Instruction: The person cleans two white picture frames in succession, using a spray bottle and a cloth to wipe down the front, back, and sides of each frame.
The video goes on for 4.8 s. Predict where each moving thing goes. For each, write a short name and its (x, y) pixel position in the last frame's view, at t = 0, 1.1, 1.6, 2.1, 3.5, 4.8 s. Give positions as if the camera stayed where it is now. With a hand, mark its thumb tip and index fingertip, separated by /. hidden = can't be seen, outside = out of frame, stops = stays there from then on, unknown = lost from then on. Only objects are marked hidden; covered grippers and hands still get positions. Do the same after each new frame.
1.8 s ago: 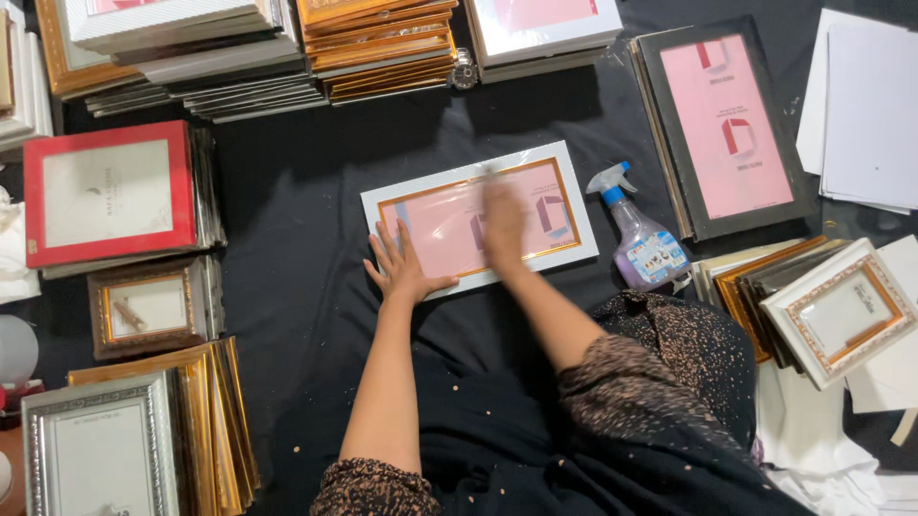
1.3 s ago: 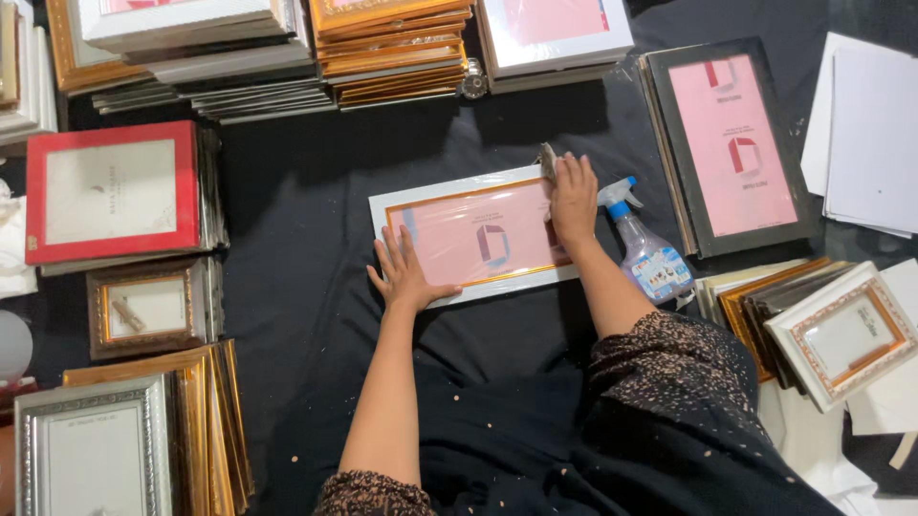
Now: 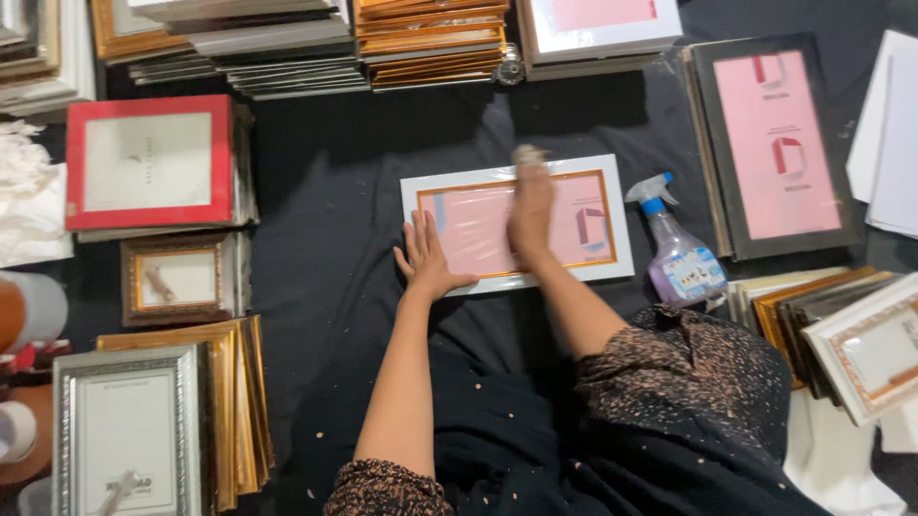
beige cleaning cloth: (528, 159) (434, 274) (547, 248) (600, 181) (618, 213) (531, 165)
left hand: (481, 284)/(428, 212) (423, 218)/(415, 212) (445, 246)/(416, 222) (446, 246)/(420, 221) (436, 246)/(418, 222) (448, 246)/(426, 220)
right hand: (519, 183)/(517, 160) (437, 303)/(424, 292) (548, 275)/(546, 254) (586, 189)/(592, 177) (599, 236)/(612, 216) (516, 193)/(517, 170)

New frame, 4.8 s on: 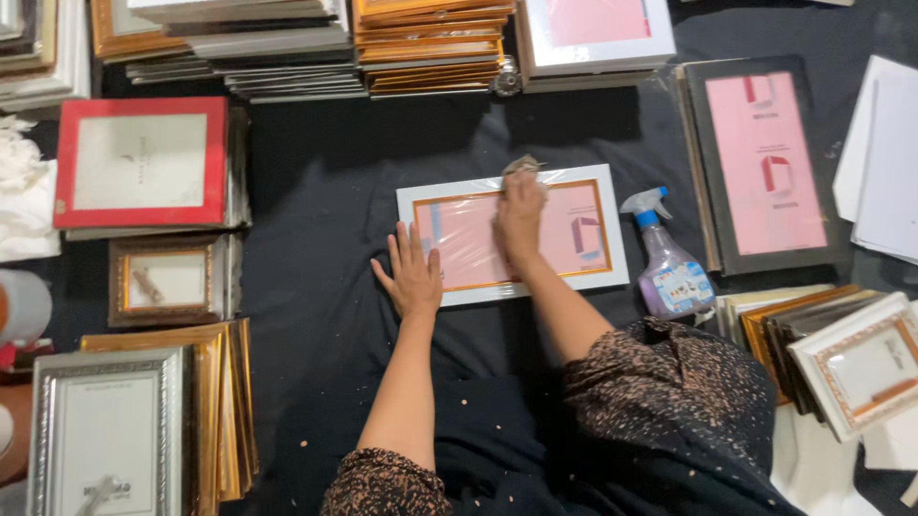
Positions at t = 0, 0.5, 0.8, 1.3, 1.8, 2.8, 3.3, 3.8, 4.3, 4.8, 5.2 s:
beige cleaning cloth: (521, 172) (405, 205) (439, 274) (512, 237) (594, 182) (553, 187) (535, 206) (572, 267) stops
spray bottle with blue nozzle: (668, 267) (668, 267) (668, 267) (668, 267) (668, 267) (668, 267) (668, 267) (681, 271) (558, 285) (506, 284) (509, 282)
left hand: (436, 250)/(414, 224) (413, 252)/(383, 233) (402, 252)/(404, 226) (418, 250)/(407, 228) (419, 250)/(410, 226) (423, 248)/(410, 224) stops
right hand: (505, 199)/(506, 176) (417, 232)/(393, 219) (449, 304)/(428, 289) (505, 255)/(502, 239) (585, 196)/(594, 181) (549, 213)/(547, 190) (535, 223)/(531, 206) (631, 223)/(667, 203) (558, 209)/(537, 218) (497, 200)/(491, 220) (500, 195)/(495, 213)

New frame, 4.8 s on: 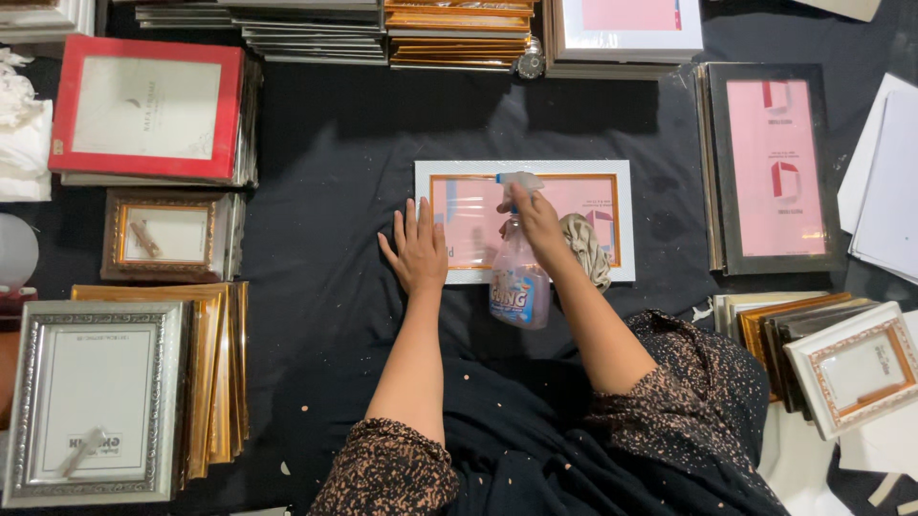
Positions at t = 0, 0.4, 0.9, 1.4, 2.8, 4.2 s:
beige cleaning cloth: (584, 249) (584, 249) (584, 249) (541, 219) (488, 177) (445, 178)
spray bottle with blue nozzle: (519, 265) (522, 264) (683, 250) (674, 270) stops
right hand: (516, 181)/(506, 202) (519, 177)/(510, 196) (636, 201)/(667, 185) (541, 240)/(541, 213) (486, 206)/(486, 182) (451, 210)/(437, 186)

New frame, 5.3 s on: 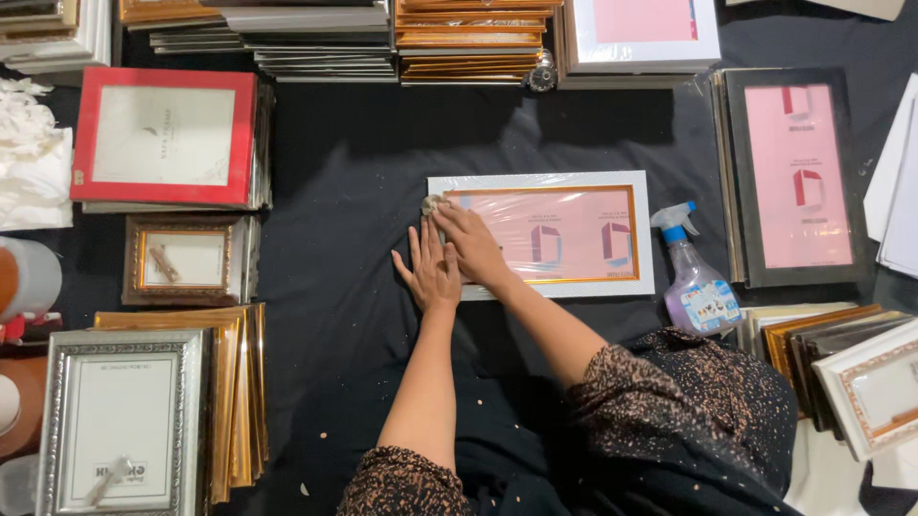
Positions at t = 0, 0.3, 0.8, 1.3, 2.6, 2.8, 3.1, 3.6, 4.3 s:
beige cleaning cloth: (435, 208) (431, 180) (616, 178) (625, 256) (610, 244) (494, 256) (652, 246) (548, 172) (597, 236)
right hand: (442, 242)/(430, 211) (435, 205)/(421, 179) (615, 200)/(614, 170) (613, 270)/(627, 250) (603, 246)/(614, 229) (487, 279)/(482, 251) (631, 262)/(652, 237) (539, 201)/(541, 169) (593, 254)/(586, 242)

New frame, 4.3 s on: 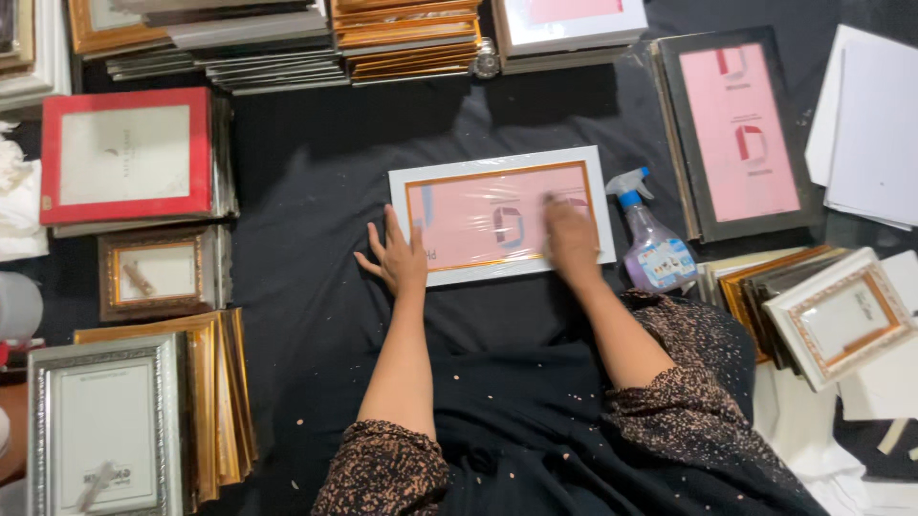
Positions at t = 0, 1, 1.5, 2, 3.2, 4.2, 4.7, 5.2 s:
white picture frame with gold trim: (502, 216) (502, 221) (509, 224) (508, 218) (514, 205) (496, 201) stops
beige cleaning cloth: (555, 206) (435, 202) (584, 181) (575, 192) (629, 197) (532, 243) (541, 234) (405, 240)
left hand: (417, 230)/(387, 207) (395, 188)/(400, 190) (412, 197)/(416, 218) (408, 192)/(407, 201) (384, 216)/(395, 215) (390, 214)/(398, 200) (396, 215)/(400, 198) (377, 213)/(388, 189)
right hand: (554, 224)/(545, 214) (440, 225)/(431, 194) (582, 189)/(593, 171) (582, 206)/(578, 195) (620, 205)/(628, 187) (538, 242)/(539, 243) (546, 247)/(547, 240) (410, 268)/(406, 246)

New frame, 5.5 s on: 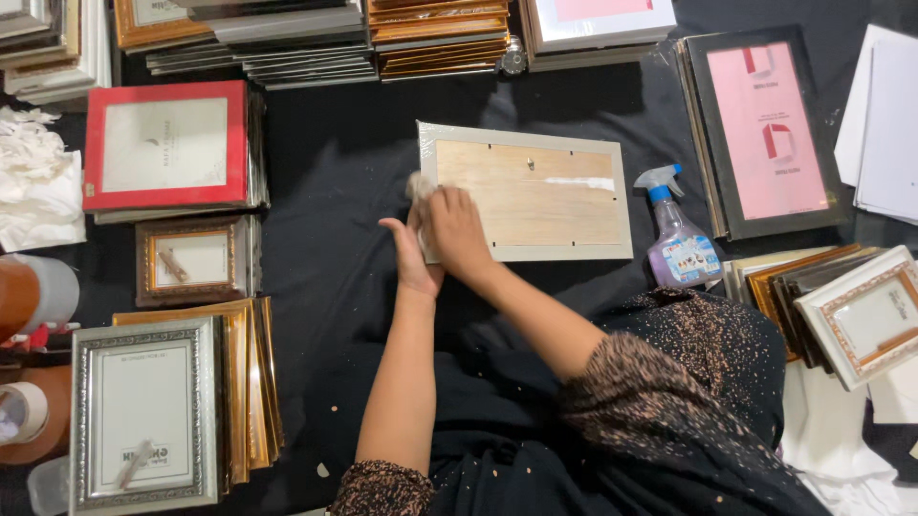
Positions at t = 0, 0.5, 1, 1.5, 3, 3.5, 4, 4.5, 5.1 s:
white picture frame with gold trim: (525, 193) (524, 196) (517, 216) (519, 214) (519, 212) (515, 213) (511, 212) (511, 210) (520, 213)
beige cleaning cloth: (419, 192) (417, 160) (409, 145) (532, 135) (420, 145) (606, 138) (628, 214) (626, 227) (454, 224)
left hand: (375, 218)/(417, 187) (385, 211)/(418, 187) (427, 207)/(420, 202) (427, 205)/(419, 203) (415, 200)/(412, 198) (426, 205)/(414, 202) stops
right hand: (429, 217)/(431, 206) (421, 184)/(427, 173) (420, 153)/(421, 144) (525, 136)/(532, 139) (429, 177)/(416, 155) (607, 155)/(603, 139) (620, 235)/(622, 223) (617, 246)/(622, 232) (460, 256)/(439, 234)

